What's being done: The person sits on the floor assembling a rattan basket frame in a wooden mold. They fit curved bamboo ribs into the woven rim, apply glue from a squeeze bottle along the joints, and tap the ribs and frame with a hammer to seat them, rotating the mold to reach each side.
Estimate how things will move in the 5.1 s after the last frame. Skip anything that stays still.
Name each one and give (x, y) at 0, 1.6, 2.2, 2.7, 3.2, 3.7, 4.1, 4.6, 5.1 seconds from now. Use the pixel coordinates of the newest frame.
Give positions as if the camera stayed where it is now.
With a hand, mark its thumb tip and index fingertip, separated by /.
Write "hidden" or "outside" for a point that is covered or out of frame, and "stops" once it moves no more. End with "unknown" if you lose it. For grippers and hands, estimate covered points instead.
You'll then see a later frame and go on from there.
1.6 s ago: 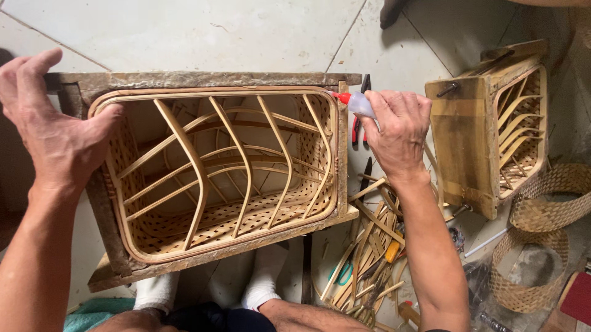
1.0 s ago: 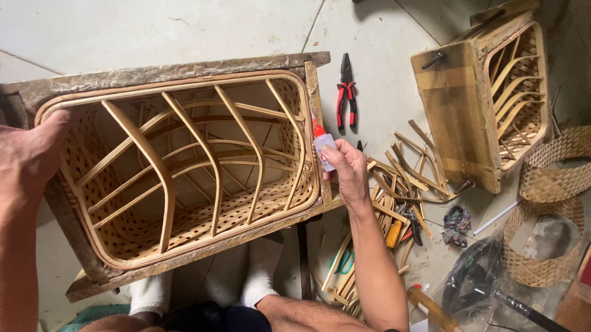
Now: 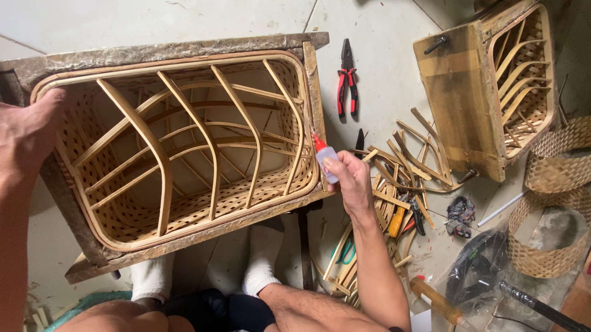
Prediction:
small squeeze glue bottle with red cap: (327, 161) (329, 205) (326, 203) (291, 207) (266, 213) (244, 219) (218, 217) (191, 221) (171, 219)
left hand: (63, 101)/(38, 94) (98, 127)/(85, 107) (147, 233)/(149, 217) (154, 231)/(145, 203) (110, 214)/(64, 170) (111, 211)/(75, 168) (90, 195)/(75, 171) (76, 191)/(72, 175) (74, 192)/(74, 175)
right hand: (330, 160)/(329, 169) (331, 215)/(335, 194) (336, 213)/(333, 194) (303, 216)/(296, 197) (277, 224)/(269, 201) (253, 229)/(244, 205) (229, 229)/(218, 203) (203, 232)/(191, 207) (184, 229)/(176, 206)

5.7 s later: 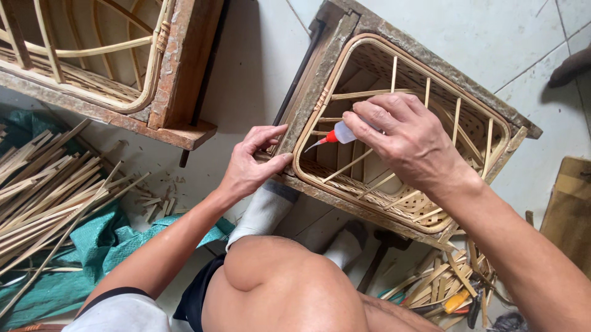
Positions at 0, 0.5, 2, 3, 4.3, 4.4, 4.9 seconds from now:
small squeeze glue bottle with red cap: (344, 132) (326, 121) (368, 47) (429, 73) (461, 105) (458, 103) (486, 126)
left hand: (287, 159)/(286, 127) (288, 159)/(286, 129) (282, 155)/(282, 129) (276, 149)/(279, 132) (272, 149)/(274, 134) (271, 148)/(274, 133) (267, 147)/(270, 134)
right hand: (369, 130)/(348, 113) (345, 115)/(331, 99) (389, 34)/(377, 22) (425, 93)/(445, 61) (455, 119)/(477, 96) (454, 118)/(474, 96) (482, 138)/(503, 118)

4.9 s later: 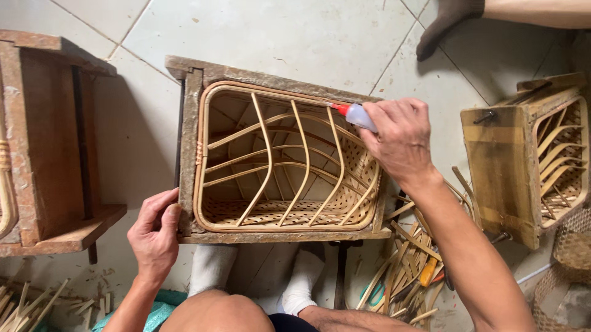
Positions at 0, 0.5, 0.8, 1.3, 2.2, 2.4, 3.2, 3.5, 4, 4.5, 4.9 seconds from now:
small squeeze glue bottle with red cap: (358, 116) (393, 126) (392, 126) (410, 157) (389, 195) (385, 200) (382, 218) (377, 234) (394, 261) (389, 244) (380, 248)
left hand: (176, 206)/(176, 192) (170, 205)/(169, 193) (168, 204)/(168, 195) (161, 206)/(163, 197) (158, 207)/(160, 197) (158, 208)/(160, 199) (151, 207)/(165, 198) (150, 207)/(165, 199) (229, 249)/(203, 229) (235, 242)/(201, 222) (235, 239)/(201, 219)
right hand: (361, 127)/(366, 106) (391, 134)/(401, 116) (395, 136)/(403, 118) (407, 169)/(409, 162) (396, 195)/(387, 199) (393, 200)/(384, 204) (387, 219)/(379, 224) (384, 234)/(374, 240) (387, 269)/(401, 253) (395, 253)/(399, 237) (385, 255)/(390, 241)

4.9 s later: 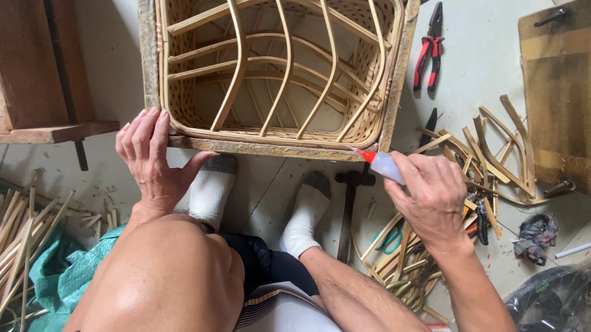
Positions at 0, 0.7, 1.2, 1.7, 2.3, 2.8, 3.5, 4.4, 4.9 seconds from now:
small squeeze glue bottle with red cap: (384, 165) (357, 163) (338, 160) (310, 154) (273, 144) (244, 138) (186, 47) (150, 5) outside
left hand: (213, 149)/(165, 115) (208, 149)/(155, 108) (174, 127)/(141, 94) (175, 126)/(142, 92) (174, 127)/(142, 88) (179, 138)/(140, 85) (165, 114)/(155, 93) (164, 113)/(152, 91) (162, 114)/(150, 91)
right hand: (391, 175)/(396, 154) (362, 174)/(366, 150) (340, 172)/(344, 147) (313, 166)/(315, 138) (280, 160)/(276, 129) (253, 151)/(251, 126) (204, 35)/(174, 17) outside outside

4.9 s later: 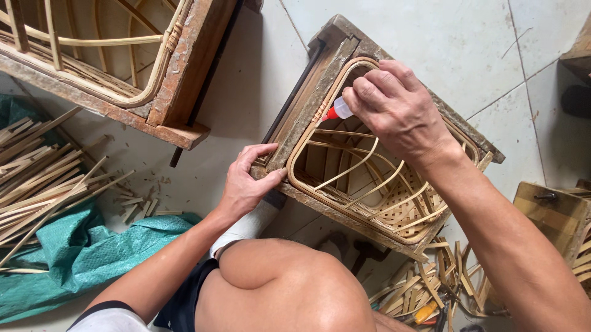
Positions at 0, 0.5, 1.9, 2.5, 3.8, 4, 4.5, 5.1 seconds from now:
small squeeze glue bottle with red cap: (343, 108) (363, 84) (432, 111) (424, 105) (470, 161) (474, 169) (491, 189) (447, 229)
left hand: (281, 173)/(275, 147) (281, 173)/(274, 146) (275, 169)/(274, 149) (274, 166)/(273, 148) (264, 164)/(266, 156) (260, 163)/(263, 158) (251, 173)/(244, 154) (251, 218)/(241, 228)
right hand: (364, 100)/(352, 89) (386, 72)/(369, 64) (427, 126)/(445, 102) (421, 121)/(438, 98) (467, 173)/(486, 159) (471, 179)/(488, 168) (486, 196)/(506, 186) (453, 232)/(439, 226)

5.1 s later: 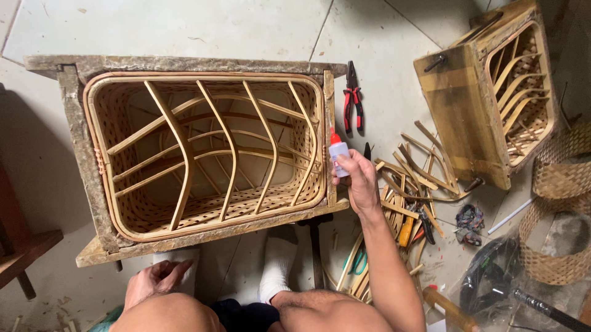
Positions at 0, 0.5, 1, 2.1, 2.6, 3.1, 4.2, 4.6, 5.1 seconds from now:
small squeeze glue bottle with red cap: (339, 155) (336, 148) (337, 172) (341, 233) (342, 218) (317, 222) (292, 227) (266, 231) (249, 232)
left hand: (179, 263)/(177, 278) (179, 262)/(176, 275) (179, 263)/(175, 276) (182, 263)/(180, 269) (178, 245)/(185, 247) (185, 242)/(190, 246) (190, 238)/(194, 241) (190, 236)/(195, 240) (187, 234)/(194, 240)
right hand: (341, 155)/(334, 156) (342, 147)/(334, 151) (343, 172)/(336, 180) (338, 240)/(338, 234) (351, 227)/(349, 208) (329, 229)/(324, 211) (304, 239)/(297, 215) (275, 241)/(269, 219) (257, 243)/(249, 220)

